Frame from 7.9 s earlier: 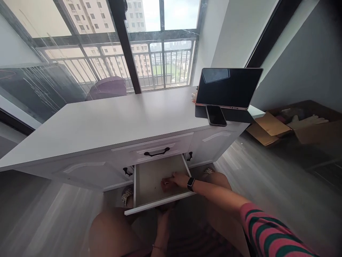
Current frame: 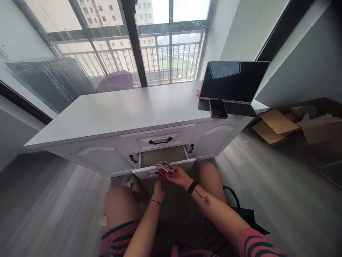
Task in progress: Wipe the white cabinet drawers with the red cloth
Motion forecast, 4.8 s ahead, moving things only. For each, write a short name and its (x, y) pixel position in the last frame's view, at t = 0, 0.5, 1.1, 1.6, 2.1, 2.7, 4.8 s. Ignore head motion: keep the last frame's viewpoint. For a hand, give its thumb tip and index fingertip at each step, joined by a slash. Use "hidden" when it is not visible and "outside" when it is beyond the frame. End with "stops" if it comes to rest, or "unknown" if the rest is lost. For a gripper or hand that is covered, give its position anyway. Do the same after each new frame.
red cloth: (165, 168) (192, 159) (190, 167) (184, 167) (176, 184) (184, 190) (161, 153)
white drawer with black handle: (164, 168) (163, 167) (162, 155) (164, 151) (163, 159) stops
right hand: (169, 168)/(168, 167) (195, 159)/(195, 158) (193, 165)/(194, 166) (190, 170)/(188, 168) (186, 186)/(182, 176) (187, 189)/(185, 183) (168, 155)/(161, 152)

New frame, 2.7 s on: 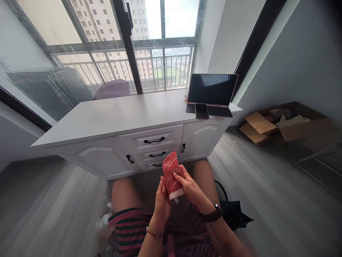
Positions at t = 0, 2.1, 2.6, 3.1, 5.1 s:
red cloth: (173, 176) (154, 150) (153, 155) hidden hidden
white drawer with black handle: (153, 138) (154, 139) (155, 142) hidden (154, 170)
right hand: (173, 173)/(173, 170) (161, 152)/(155, 150) (158, 156)/(154, 154) unknown

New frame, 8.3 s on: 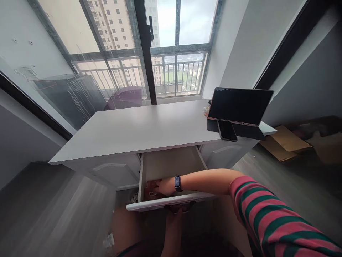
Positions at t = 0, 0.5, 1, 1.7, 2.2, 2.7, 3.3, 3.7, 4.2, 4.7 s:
red cloth: (152, 189) (155, 172) (158, 157) (199, 170) (173, 172) (146, 179) (199, 171) (196, 177) (155, 189) (169, 177)
white drawer with black handle: (175, 203) (175, 201) (176, 200) (171, 178) (173, 176) stops
left hand: (181, 207)/(180, 207) (183, 205)/(181, 207) (183, 205)/(181, 206) (178, 184)/(177, 183) unknown

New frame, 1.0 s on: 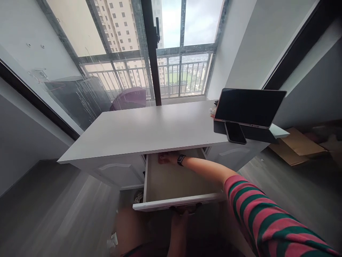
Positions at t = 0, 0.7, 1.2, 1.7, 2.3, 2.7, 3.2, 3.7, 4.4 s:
red cloth: (163, 158) (207, 174) (179, 174) (151, 180) (205, 174) (202, 180) (159, 191) (175, 179) (230, 176)
white drawer with black handle: (182, 203) (176, 180) (178, 179) (179, 177) stops
left hand: (189, 209)/(187, 210) (184, 187)/(183, 186) unknown
right hand: (166, 164)/(163, 160) (218, 182)/(207, 173) (184, 184)/(173, 180) (156, 188)/(144, 186) (208, 181)/(200, 178) (197, 185)/(202, 182) (164, 186)/(166, 185) (173, 179)/(169, 172) (230, 178)/(223, 177)

